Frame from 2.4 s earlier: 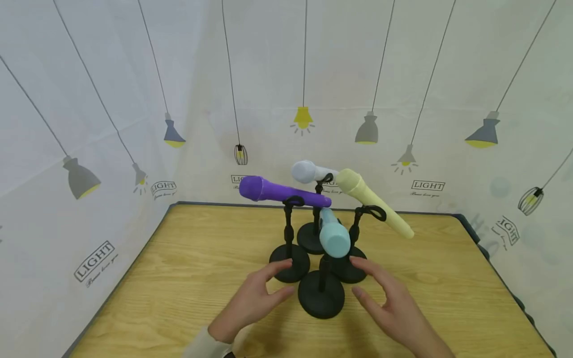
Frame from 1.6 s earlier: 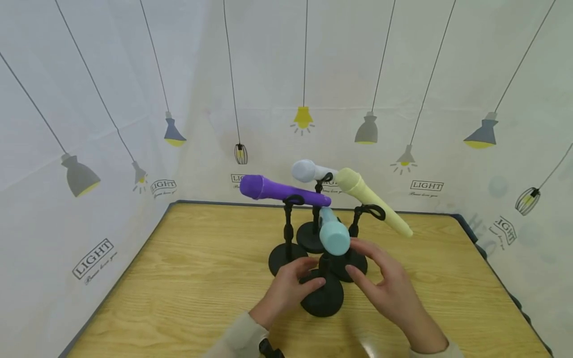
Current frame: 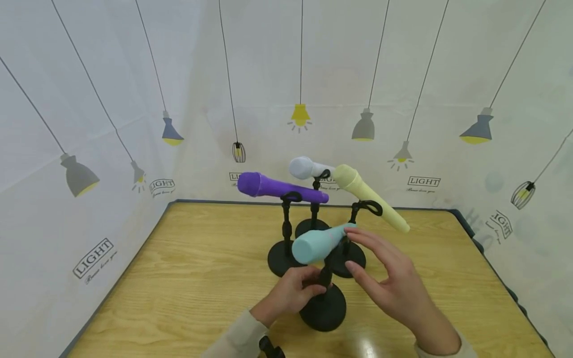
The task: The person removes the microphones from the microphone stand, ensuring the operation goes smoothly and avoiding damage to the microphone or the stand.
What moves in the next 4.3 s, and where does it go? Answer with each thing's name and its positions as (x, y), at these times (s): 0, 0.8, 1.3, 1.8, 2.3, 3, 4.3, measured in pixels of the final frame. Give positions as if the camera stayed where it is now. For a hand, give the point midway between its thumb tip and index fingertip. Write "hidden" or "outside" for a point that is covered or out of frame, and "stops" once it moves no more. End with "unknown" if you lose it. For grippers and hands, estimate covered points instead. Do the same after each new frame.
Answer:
light blue microphone: (324, 242) (322, 247) (319, 247) (317, 247) (315, 247) (308, 242) (294, 238)
left hand: (327, 278) (325, 287) (325, 292) (326, 294) stops
right hand: (345, 247) (318, 246) (309, 247) (306, 249) (304, 247) (294, 243) (280, 241)

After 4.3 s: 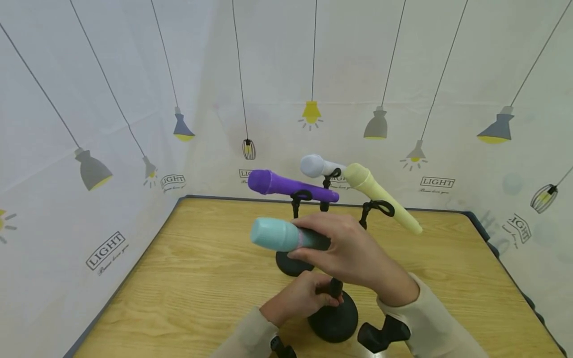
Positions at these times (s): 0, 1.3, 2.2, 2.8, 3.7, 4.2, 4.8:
light blue microphone: (306, 238) (283, 233) (282, 240) (286, 240) (353, 230) (386, 251) (397, 281)
right hand: (291, 239) (266, 235) (264, 242) (270, 241) (336, 225) (367, 237) (379, 254)

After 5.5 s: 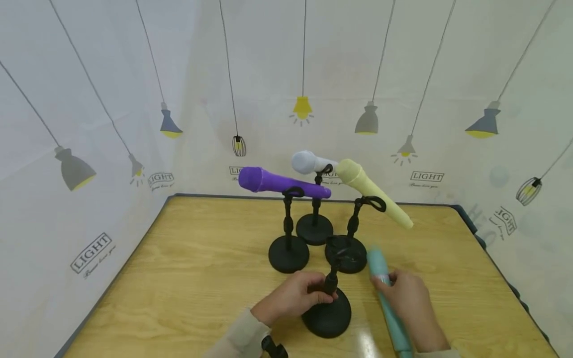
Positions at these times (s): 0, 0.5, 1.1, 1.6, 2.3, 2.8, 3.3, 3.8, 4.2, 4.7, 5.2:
right hand: (376, 274) (375, 289) (379, 282) (356, 264) (326, 273) (325, 275) (318, 271) (325, 275) (332, 276) (320, 270) (335, 254)

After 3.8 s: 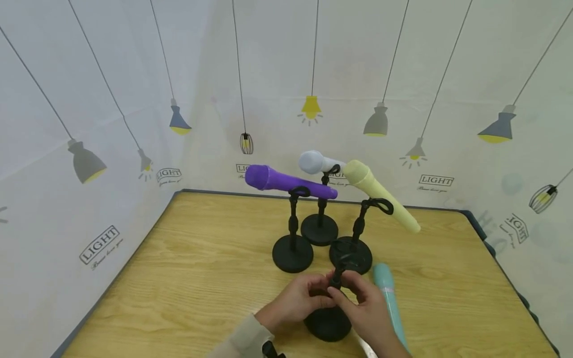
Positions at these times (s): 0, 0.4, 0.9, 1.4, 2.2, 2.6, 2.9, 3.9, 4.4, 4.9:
black microphone stand: (334, 289) (333, 289) (334, 290) (333, 289) (333, 288) (333, 289) (329, 288) (280, 280) (251, 266) (236, 249)
left hand: (336, 290) (336, 291) (336, 287) (335, 291) (336, 292) (336, 292) (331, 291) (288, 281) (261, 267) (246, 250)
right hand: (329, 277) (336, 277) (324, 271) (340, 255) (341, 253) (341, 254) (339, 258) (310, 271) (288, 271) (266, 259)

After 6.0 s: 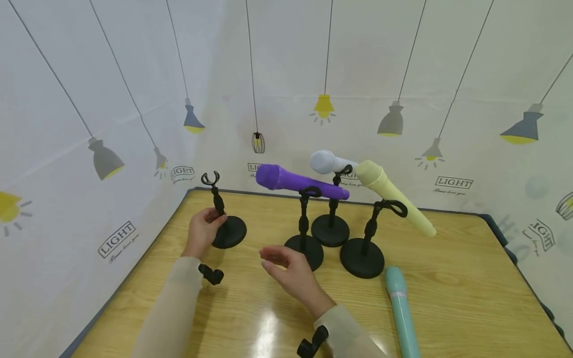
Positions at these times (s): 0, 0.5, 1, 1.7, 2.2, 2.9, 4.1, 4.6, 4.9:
purple microphone: (299, 183) (299, 183) (299, 183) (299, 183) (299, 183) (300, 189) (311, 221) stops
black microphone stand: (304, 229) (304, 229) (304, 229) (304, 229) (304, 229) (305, 236) (315, 268) stops
left hand: (229, 211) (226, 206) (220, 212) (286, 231) (307, 231) (309, 238) (319, 270) (321, 274) (320, 274)
right hand: (264, 252) (265, 251) (270, 253) (302, 245) (324, 239) (335, 231) (321, 216) (304, 222) (300, 222)

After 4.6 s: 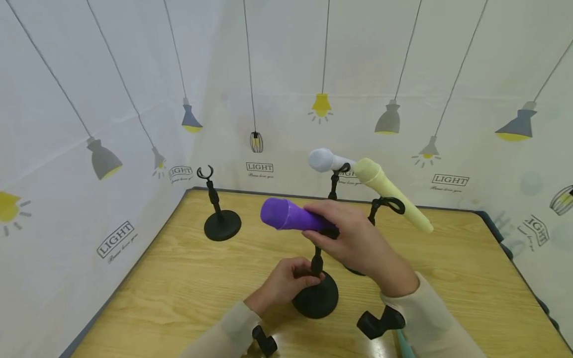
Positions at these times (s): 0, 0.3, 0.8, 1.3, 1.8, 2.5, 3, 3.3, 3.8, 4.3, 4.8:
purple microphone: (312, 221) (309, 220) (306, 221) (297, 217) (283, 215) (269, 211) (258, 210) (248, 213) (244, 214) (267, 214) (301, 214)
right hand: (304, 220) (300, 220) (297, 220) (288, 216) (273, 214) (257, 210) (245, 209) (235, 212) (233, 214) (256, 215) (287, 213)

